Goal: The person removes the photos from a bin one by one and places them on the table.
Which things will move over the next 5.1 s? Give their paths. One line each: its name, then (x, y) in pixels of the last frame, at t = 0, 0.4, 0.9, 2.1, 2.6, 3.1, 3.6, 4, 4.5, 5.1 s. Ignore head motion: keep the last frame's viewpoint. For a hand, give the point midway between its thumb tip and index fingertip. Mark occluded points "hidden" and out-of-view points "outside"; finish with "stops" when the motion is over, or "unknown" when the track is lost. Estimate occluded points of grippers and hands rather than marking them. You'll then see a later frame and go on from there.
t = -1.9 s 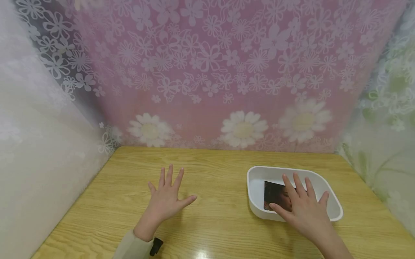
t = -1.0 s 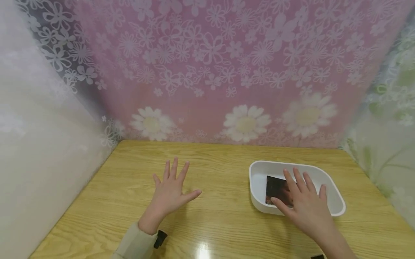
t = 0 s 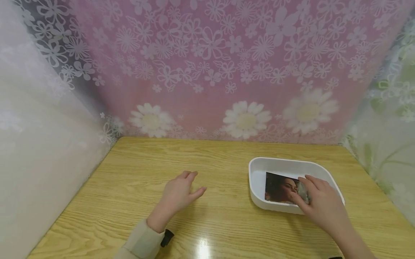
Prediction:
photo of a woman's face: (289, 189) (289, 189) (289, 189) (289, 189) (289, 189) (288, 190) (288, 189) (290, 189) (290, 188) (288, 176)
left hand: (206, 180) (213, 182) (216, 177) (282, 166) (292, 178) (286, 187) (284, 186) (286, 179) (287, 176) (282, 163)
right hand: (298, 187) (309, 193) (317, 192) (320, 191) (320, 190) unknown

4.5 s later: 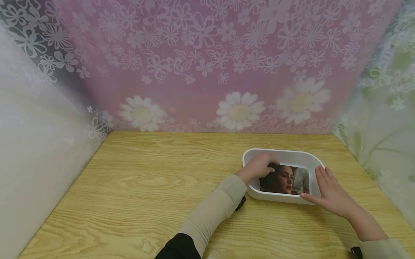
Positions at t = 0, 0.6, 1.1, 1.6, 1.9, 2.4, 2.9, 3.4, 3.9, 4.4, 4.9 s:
photo of a woman's face: (284, 179) (282, 167) (264, 143) (237, 136) (227, 137) (226, 143) (225, 148) (224, 153) (225, 156) stops
left hand: (281, 167) (276, 154) (251, 137) (227, 136) (220, 141) unknown

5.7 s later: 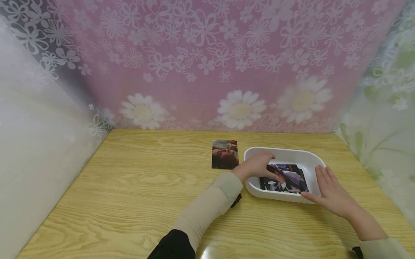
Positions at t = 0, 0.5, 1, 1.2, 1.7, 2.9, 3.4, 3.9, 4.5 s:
photo of a woman in a purple hat: (283, 178) (283, 179) (283, 178) (283, 177) (283, 177) (241, 138) (203, 139) (197, 145) (189, 151)
left hand: (281, 168) (276, 179) (273, 179) (274, 175) (276, 166) (231, 139) (199, 142) unknown

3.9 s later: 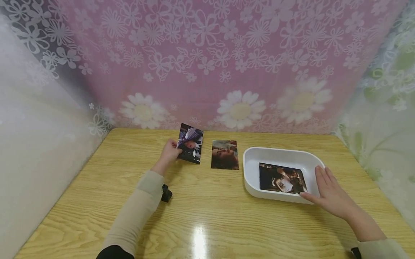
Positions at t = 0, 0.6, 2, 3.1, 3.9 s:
photo of a woman in a purple hat: (196, 144) (189, 151) stops

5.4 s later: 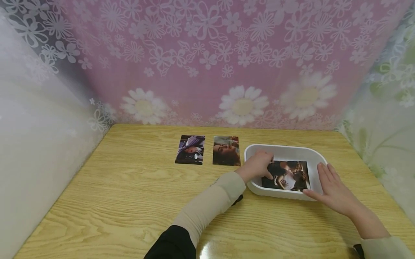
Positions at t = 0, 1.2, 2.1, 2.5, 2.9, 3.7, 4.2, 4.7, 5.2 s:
photo of a dancing couple: (285, 176) (280, 151) (189, 136) (162, 139) (158, 144) (156, 148) stops
left hand: (276, 171) (266, 141) (182, 141) (159, 145) (152, 150) (152, 157) (156, 156) (185, 144) (226, 147)

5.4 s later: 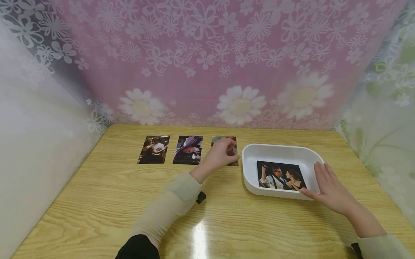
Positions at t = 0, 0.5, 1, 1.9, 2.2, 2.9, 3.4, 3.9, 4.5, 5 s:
photo of a couple facing each other: (281, 176) (281, 176) (281, 176) (282, 177) (282, 177) (283, 176) (284, 173) (283, 172) (281, 146) (250, 145)
left hand: (242, 151) (270, 157) (282, 162) (274, 177) (273, 179) (274, 174) (276, 166) (277, 157) (265, 142) (237, 150)

